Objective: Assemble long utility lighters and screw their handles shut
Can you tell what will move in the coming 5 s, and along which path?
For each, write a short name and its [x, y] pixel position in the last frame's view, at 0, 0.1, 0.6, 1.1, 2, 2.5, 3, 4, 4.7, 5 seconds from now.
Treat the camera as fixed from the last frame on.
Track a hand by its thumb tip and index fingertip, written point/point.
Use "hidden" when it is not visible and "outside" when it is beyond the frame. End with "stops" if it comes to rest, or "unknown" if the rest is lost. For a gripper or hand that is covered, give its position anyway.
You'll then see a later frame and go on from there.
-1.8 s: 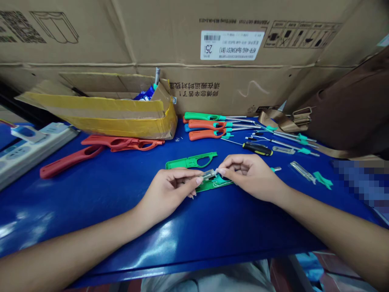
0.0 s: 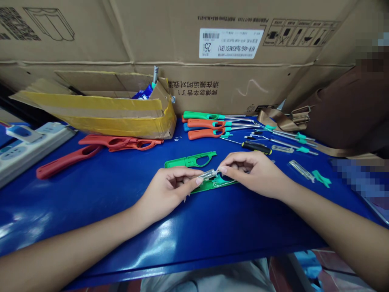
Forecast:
green lighter body with metal nozzle: [215, 182] [215, 182] [215, 182] [207, 186] [205, 184] [210, 180] [210, 180] [205, 183] [213, 178] [213, 177]
green handle cover half: [190, 161] [190, 161] [190, 161] [190, 161] [190, 161] [190, 161] [190, 161] [196, 169] [199, 181] [200, 180]
small clear fuel tank: [208, 175] [208, 176] [207, 177] [202, 185] [196, 184] hidden hidden [192, 184] hidden hidden
left hand: [206, 181]/[207, 176] [206, 182]/[207, 177] [203, 180]/[206, 177] [198, 189]/[206, 186] [195, 188]/[199, 186] [198, 192]/[213, 185] [195, 192]/[213, 185] [175, 152]/[179, 156] [199, 193]/[197, 181] [199, 191]/[196, 181]
right hand: [216, 172]/[217, 173] [215, 172]/[217, 175] [220, 175]/[217, 167] [216, 189]/[205, 182] [225, 206]/[203, 188] [230, 181]/[229, 183] [226, 181]/[225, 182] [236, 173]/[230, 167] [236, 177]/[236, 181] [238, 178]/[237, 184]

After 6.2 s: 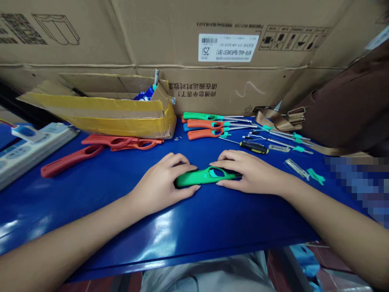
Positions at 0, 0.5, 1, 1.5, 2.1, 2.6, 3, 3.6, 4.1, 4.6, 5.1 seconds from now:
green lighter body with metal nozzle: [205, 178] [205, 177] [204, 177] [206, 177] [207, 168] [206, 180] [207, 181] [199, 164] [200, 167] [201, 176] [201, 179]
green handle cover half: [202, 176] [204, 174] [203, 175] [204, 175] [205, 166] [204, 179] [205, 180] [197, 164] [197, 166] [199, 175] [198, 178]
teal nozzle collar: hidden hidden hidden hidden hidden [268, 158] [269, 164] hidden hidden [231, 172] [231, 177]
left hand: [197, 185]/[199, 170] [198, 182]/[199, 170] [195, 182]/[199, 171] [197, 186]/[200, 172] [195, 176]/[198, 169] [204, 191]/[209, 182] [204, 191]/[208, 186] [191, 168]/[182, 180] [189, 174]/[194, 171] [198, 183]/[198, 184] [195, 188]/[198, 187]
right hand: [219, 184]/[210, 168] [220, 179]/[213, 168] [218, 180]/[210, 168] [220, 179]/[212, 175] [225, 169]/[219, 165] [220, 180]/[209, 171] [218, 181]/[209, 182] [244, 143]/[246, 145] [251, 157]/[250, 152] [227, 178]/[227, 178] [226, 183]/[227, 186]

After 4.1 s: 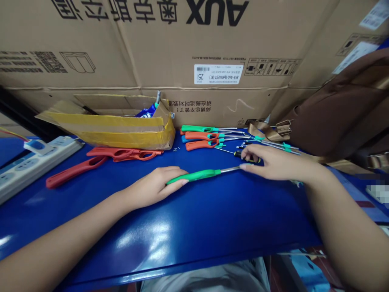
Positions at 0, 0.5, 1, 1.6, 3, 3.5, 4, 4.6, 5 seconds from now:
green lighter body with metal nozzle: [197, 176] [198, 184] [198, 188] [198, 184] [209, 193] [214, 190] [220, 190] stops
green handle cover half: [194, 175] [196, 183] [196, 187] [196, 183] [207, 193] [213, 190] [219, 190] stops
black and yellow screwdriver: [246, 157] [246, 157] [246, 157] [246, 157] [205, 160] [221, 143] [236, 144] [238, 138] [235, 142]
tiny silver screw: hidden hidden hidden hidden hidden [182, 154] [210, 181] [218, 165] [217, 168]
teal nozzle collar: hidden [226, 180] [226, 185] [222, 179] hidden [238, 183] [246, 181] [242, 180] [242, 180]
left hand: [187, 182]/[192, 180] [195, 191]/[196, 192] [193, 196]/[195, 195] [195, 193]/[197, 189] [194, 203]/[197, 192] [199, 202]/[200, 189] [203, 197]/[203, 182] [197, 193]/[202, 182] [198, 193]/[202, 184]
right hand: [244, 166]/[243, 161] [222, 186]/[223, 186] [222, 190]/[223, 194] [218, 185]/[220, 186] [204, 163]/[207, 163] [216, 142]/[218, 143] [241, 119]/[234, 134] [238, 128]/[241, 135] [232, 131]/[237, 139]

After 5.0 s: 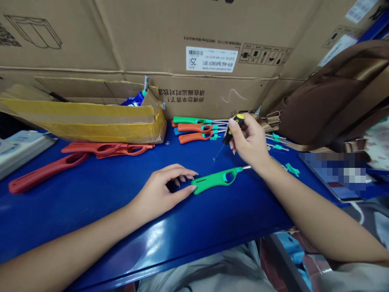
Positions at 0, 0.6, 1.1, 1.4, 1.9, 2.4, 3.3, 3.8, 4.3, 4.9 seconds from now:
black and yellow screwdriver: [232, 131] [225, 139] [224, 143] [223, 145] [224, 148] [218, 151] [217, 156] [206, 158] [200, 154] [205, 158]
tiny silver screw: [214, 159] [193, 177] [192, 180] [192, 181] [191, 185] [192, 184] [193, 184] [192, 185] [193, 184] [190, 186]
left hand: [195, 186]/[199, 176] [196, 181]/[198, 178] [195, 184]/[195, 185] [197, 185]/[195, 187] [203, 200]/[201, 181] [198, 195]/[203, 180] stops
right hand: [229, 121]/[233, 129] [232, 122]/[224, 132] [233, 125]/[224, 135] [232, 130]/[224, 137] [230, 141]/[220, 140] [220, 144]/[215, 144] [216, 157]/[211, 151] [199, 172]/[190, 149] [202, 160]/[188, 138] [200, 167]/[187, 135]

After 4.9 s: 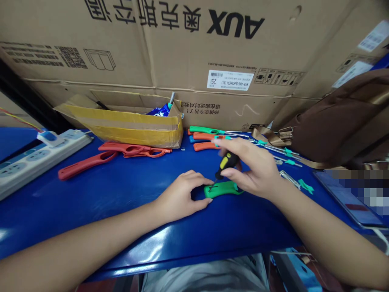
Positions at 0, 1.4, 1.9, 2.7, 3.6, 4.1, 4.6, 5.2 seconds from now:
black and yellow screwdriver: [226, 164] [226, 164] [228, 163] [230, 171] [232, 164] [236, 165] [230, 170] [264, 152]
tiny silver screw: [211, 187] [213, 187] [214, 188] [216, 190] [219, 190] hidden hidden hidden
right hand: [220, 171]/[212, 144] [230, 161]/[214, 146] [226, 167]/[219, 148] [229, 168]/[220, 159] [232, 166]/[214, 152] [226, 172]/[223, 156] [224, 178]/[219, 161] [254, 157]/[251, 148]

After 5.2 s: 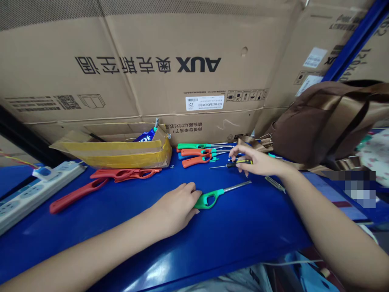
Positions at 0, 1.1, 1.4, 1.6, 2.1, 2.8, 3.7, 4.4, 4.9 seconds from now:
green lighter body with metal nozzle: [205, 200] [198, 144] [193, 148] stops
green handle cover half: [205, 200] [198, 144] [193, 148] stops
black and yellow screwdriver: [241, 162] [246, 167] [254, 173] stops
teal nozzle collar: [220, 192] [209, 145] stops
orange handle half: [137, 174] [137, 174] [137, 174] [137, 174] [149, 177] [202, 198] [212, 218] [205, 205] [208, 202]
orange handle half: hidden hidden hidden hidden [151, 175] [204, 199] [204, 198] [202, 188] [200, 186]
red handle half: [113, 174] [113, 174] [113, 174] [113, 174] [97, 178] [115, 190] stops
left hand: [195, 209]/[201, 201] [194, 147]/[196, 145] [182, 165]/[184, 163] [154, 175]/[156, 172] [151, 181]/[148, 183] [185, 205]/[190, 189] [190, 206]/[201, 198] [193, 215]/[203, 200] [188, 211]/[201, 202]
right hand: [235, 168]/[232, 159] [247, 174]/[244, 172] [246, 162]/[247, 165] [245, 159]/[245, 163] [237, 156]/[238, 160] [211, 211]/[205, 195] [216, 198]/[221, 206] [229, 163]/[227, 163] [258, 162]/[256, 162]

